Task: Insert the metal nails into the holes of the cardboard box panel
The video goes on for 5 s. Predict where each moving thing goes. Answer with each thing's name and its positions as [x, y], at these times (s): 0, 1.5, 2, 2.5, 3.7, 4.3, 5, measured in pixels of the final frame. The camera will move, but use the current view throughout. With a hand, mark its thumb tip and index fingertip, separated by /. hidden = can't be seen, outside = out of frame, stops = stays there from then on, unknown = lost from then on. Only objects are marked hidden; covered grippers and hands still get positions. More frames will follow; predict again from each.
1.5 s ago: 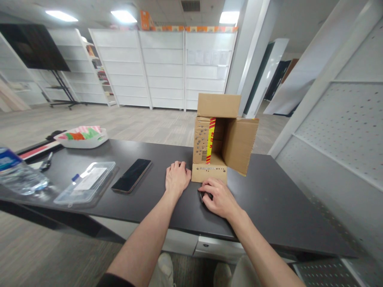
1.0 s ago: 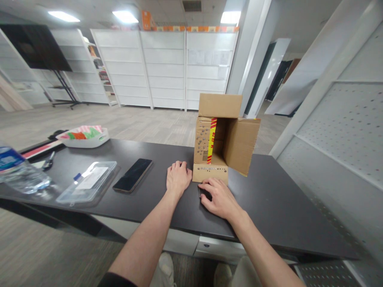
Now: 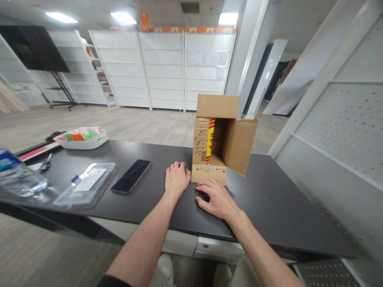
metal nail: [197, 194] [219, 170] [217, 169] [216, 171] [215, 171] [215, 170] hidden
right hand: [198, 198]/[194, 191] [225, 169]/[221, 168] [222, 170]/[218, 169] [221, 173]/[216, 172] [220, 175]/[215, 171] [218, 177]/[214, 170] [217, 177]/[215, 170]

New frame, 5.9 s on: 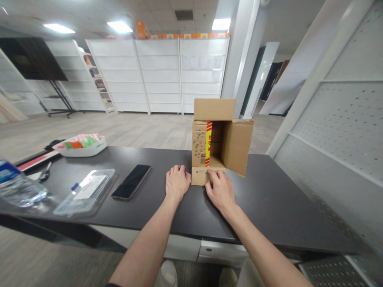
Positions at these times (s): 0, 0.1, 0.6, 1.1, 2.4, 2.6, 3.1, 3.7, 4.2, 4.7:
metal nail: hidden hidden hidden hidden [200, 170] [199, 171] [199, 174] [196, 191] [193, 193] [192, 194]
right hand: [210, 181]/[207, 171] [208, 181]/[205, 172] [204, 182]/[199, 172] [201, 178]/[198, 174] [201, 172]/[200, 172] [201, 173]/[198, 173] [201, 179]/[198, 179] [200, 194]/[197, 197] [196, 197]/[194, 201] [196, 199]/[190, 194]

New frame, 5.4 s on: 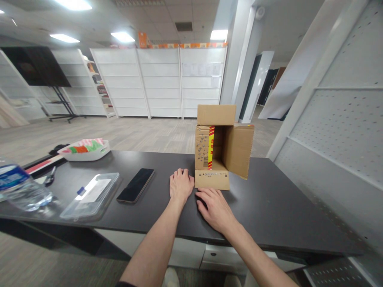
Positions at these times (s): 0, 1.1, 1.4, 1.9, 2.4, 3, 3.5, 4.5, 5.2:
metal nail: hidden [205, 174] [205, 175] [205, 177] [204, 197] [200, 197] stops
right hand: [200, 202]/[194, 197] [206, 177]/[205, 174] [206, 177]/[204, 175] [206, 180]/[205, 180] [206, 202]/[204, 206] [204, 203]/[201, 206] [203, 202]/[200, 206] [202, 203]/[198, 202] [200, 202]/[195, 202]

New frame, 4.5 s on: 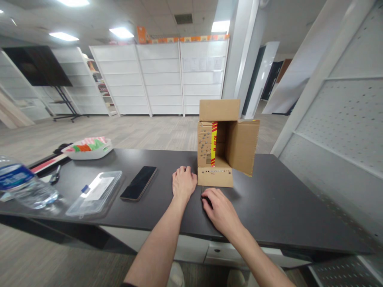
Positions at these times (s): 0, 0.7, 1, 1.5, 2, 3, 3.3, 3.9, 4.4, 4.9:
metal nail: hidden hidden hidden hidden hidden [210, 171] [211, 171] [209, 172] [208, 194] [207, 194]
right hand: [206, 200]/[202, 199] [204, 199]/[198, 199] [204, 199]/[200, 200] [205, 199]/[200, 201] [205, 199]/[201, 200] [211, 174]/[209, 171] [211, 173]/[210, 173] [211, 173]/[210, 173] [211, 198]/[209, 202] [211, 200]/[208, 202]

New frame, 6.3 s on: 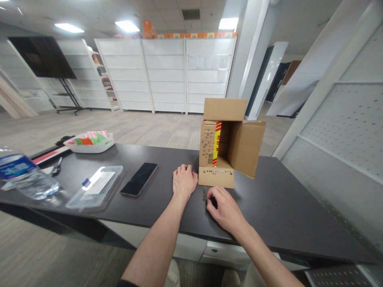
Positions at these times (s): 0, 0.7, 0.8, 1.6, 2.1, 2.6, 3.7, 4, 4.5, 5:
metal nail: hidden hidden hidden [214, 171] [213, 171] [213, 177] [209, 195] stops
right hand: [212, 201]/[209, 201] [211, 199]/[209, 199] [213, 194]/[211, 194] [215, 175]/[212, 172] [214, 174]/[213, 172] [215, 179]/[216, 179] [213, 203]/[209, 204] stops

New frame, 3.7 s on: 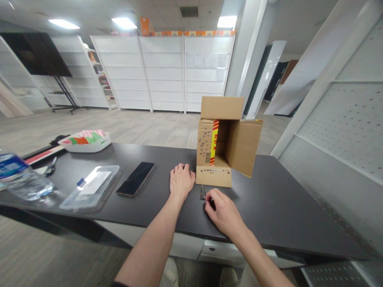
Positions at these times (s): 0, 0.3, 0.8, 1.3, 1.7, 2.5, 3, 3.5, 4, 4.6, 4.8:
right hand: [210, 202]/[206, 203] [210, 202]/[206, 203] [210, 202]/[206, 203] [208, 200]/[205, 201] [208, 197]/[207, 200] [212, 179]/[212, 171] [212, 179]/[211, 171] [213, 173]/[212, 171] [215, 172]/[213, 170] [211, 180]/[208, 171] [212, 181]/[208, 173]

